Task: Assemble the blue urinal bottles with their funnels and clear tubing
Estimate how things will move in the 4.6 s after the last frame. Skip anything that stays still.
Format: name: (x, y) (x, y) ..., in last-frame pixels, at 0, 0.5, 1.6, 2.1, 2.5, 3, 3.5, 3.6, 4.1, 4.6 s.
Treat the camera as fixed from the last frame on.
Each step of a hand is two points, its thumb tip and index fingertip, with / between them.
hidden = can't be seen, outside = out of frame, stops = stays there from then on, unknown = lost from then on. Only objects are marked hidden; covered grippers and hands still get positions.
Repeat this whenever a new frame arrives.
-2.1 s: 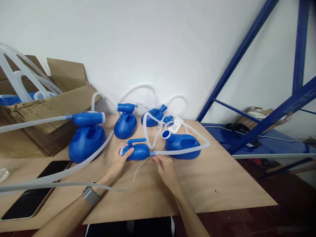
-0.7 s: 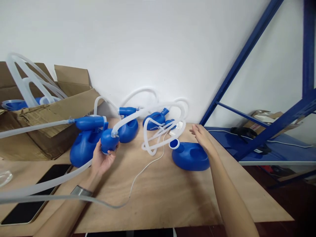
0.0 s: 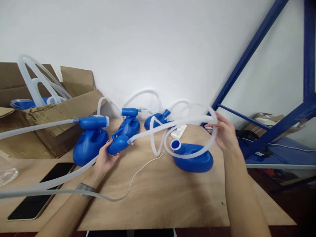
blue urinal bottle: (193, 158) (193, 158) (193, 158) (187, 160) (186, 162) (185, 163) (185, 165) (186, 166) (185, 169) (187, 169)
blue funnel with handle: (118, 144) (131, 150) (122, 149) stops
clear tube with screw cap: (207, 120) (261, 144) (170, 167) (167, 179) (160, 184) (150, 191) (149, 188) (151, 190) (148, 187) (154, 178)
left hand: (115, 141)/(116, 138) (127, 144)/(122, 143) (148, 143)/(149, 141) (165, 147)/(167, 145) unknown
right hand: (213, 124)/(212, 113) (251, 146)/(259, 128) (225, 176)/(211, 174) (193, 150)/(193, 146) (191, 151)/(189, 149) (190, 153)/(188, 150) (191, 153)/(190, 151) (191, 154)/(190, 152) (192, 158)/(190, 155) (191, 157)/(191, 154)

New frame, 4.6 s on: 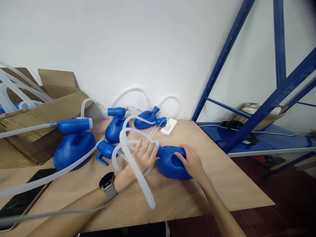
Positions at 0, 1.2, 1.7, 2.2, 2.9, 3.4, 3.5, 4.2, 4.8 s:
blue urinal bottle: (174, 163) (174, 164) (174, 163) (175, 163) (175, 163) (186, 158) (187, 159) (203, 167) (196, 165)
blue funnel with handle: (105, 150) (105, 150) (105, 150) (105, 150) (105, 150) (111, 147) (113, 147) (106, 129) (155, 136)
clear tube with screw cap: (138, 174) (140, 166) (141, 163) (142, 165) (140, 165) (149, 140) (149, 141) (223, 105) (190, 105)
left hand: (157, 156)/(155, 146) (164, 141)/(160, 144) (161, 146)/(162, 147) (161, 145)/(163, 144) (136, 159)/(140, 162) (109, 154)/(112, 140) (107, 151)/(112, 140) (110, 133)/(104, 120) (157, 137)/(153, 130)
right hand: (175, 151)/(177, 148) (170, 140)/(172, 148) (163, 149)/(166, 145) (163, 151)/(163, 145) (166, 147)/(168, 144) (188, 140)/(187, 140) (189, 140)/(188, 141) (229, 147)/(214, 143) (217, 158)/(214, 147)

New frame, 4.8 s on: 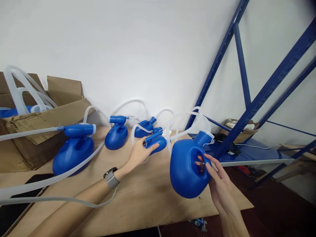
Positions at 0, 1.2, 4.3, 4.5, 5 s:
blue urinal bottle: (189, 168) hidden (186, 140) stops
blue funnel with handle: (156, 142) (192, 153) (174, 143) stops
clear tube with screw cap: (185, 118) (190, 130) (169, 122) stops
blue funnel with handle: (158, 131) (158, 131) (157, 163) (156, 160) (156, 154)
clear tube with screw cap: (134, 133) (134, 133) (73, 158) (92, 146) (81, 169)
translucent funnel lid: hidden hidden (167, 161) (166, 159) (165, 154)
left hand: (157, 143)/(153, 138) (195, 173)/(190, 151) (85, 165)/(75, 149) (101, 159)/(100, 146) (129, 159)/(135, 151)

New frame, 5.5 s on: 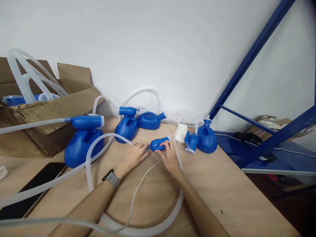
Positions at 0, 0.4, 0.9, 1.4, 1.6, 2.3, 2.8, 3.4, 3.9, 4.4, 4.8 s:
blue funnel with handle: (159, 144) (157, 144) (153, 145) (152, 147) (151, 147) (153, 146) (154, 147) (154, 149) (157, 151) stops
clear tube with screw cap: (89, 165) (84, 162) (82, 162) (80, 163) (81, 163) (83, 162) (84, 163) (85, 163) (87, 163) stops
translucent funnel lid: (174, 150) (169, 148) (163, 145) (162, 145) (162, 145) (164, 145) (165, 148) (166, 150) (169, 149) stops
left hand: (148, 151)/(148, 146) (146, 146)/(143, 152) (142, 145)/(144, 148) (142, 146)/(140, 151) (141, 144)/(140, 150) (143, 145)/(143, 151) (143, 144)/(145, 150) (139, 141)/(141, 150) (146, 151)/(148, 145) (149, 157)/(149, 152) (150, 159)/(146, 155)
right hand: (157, 147)/(159, 146) (156, 149)/(157, 153) (154, 153)/(152, 155) (149, 156)/(148, 155) (148, 156)/(148, 155) (150, 154)/(150, 153) (151, 155)/(152, 153) (149, 157)/(151, 155) (152, 161)/(153, 157) (155, 155)/(158, 148) (157, 155)/(161, 145)

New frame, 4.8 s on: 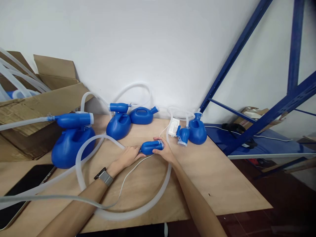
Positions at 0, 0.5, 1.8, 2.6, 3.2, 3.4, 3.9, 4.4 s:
blue funnel with handle: (151, 147) (156, 143) (146, 151) (138, 143) (140, 150) (136, 148) (128, 137) (132, 142)
clear tube with screw cap: (79, 165) (72, 163) (87, 171) stops
translucent funnel lid: (161, 144) (169, 144) (157, 151) (156, 147) hidden hidden hidden (173, 164)
white plastic ring: hidden hidden hidden (147, 140) (150, 150) (154, 149) (136, 148) (136, 148)
left hand: (144, 154)/(140, 150) (139, 144)/(132, 151) (145, 147)/(146, 146) (136, 138)/(136, 138) (140, 145)/(141, 145) (135, 141)/(135, 141) (129, 135)/(126, 135) (130, 145)/(128, 135)
right hand: (151, 149)/(154, 139) (155, 144)/(162, 139) (163, 138)/(158, 146) (152, 146)/(152, 140) (150, 145)/(154, 153) (154, 142)/(154, 152) (148, 151)/(148, 143) (144, 119)/(146, 113)

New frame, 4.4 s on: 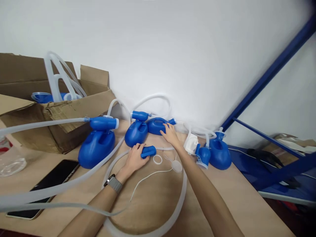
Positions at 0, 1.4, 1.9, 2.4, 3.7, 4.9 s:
blue funnel with handle: (148, 152) (151, 154) (152, 157) (152, 156) (149, 167) (149, 167)
clear tube with screw cap: (181, 201) (208, 195) (213, 155) (216, 159) (211, 160) (102, 169)
blue urinal bottle: (159, 126) (158, 130) (161, 136) (161, 137) (159, 147) (160, 142)
left hand: (147, 156)/(146, 144) (152, 161)/(152, 146) (152, 156)/(153, 151) (150, 155)/(153, 150) (171, 152)/(168, 139) (165, 147)/(166, 136)
right hand: (162, 130)/(164, 124) (170, 131)/(175, 126) (172, 127)/(175, 129) (168, 130)/(169, 129) (178, 126)/(179, 126) (172, 149)/(172, 145)

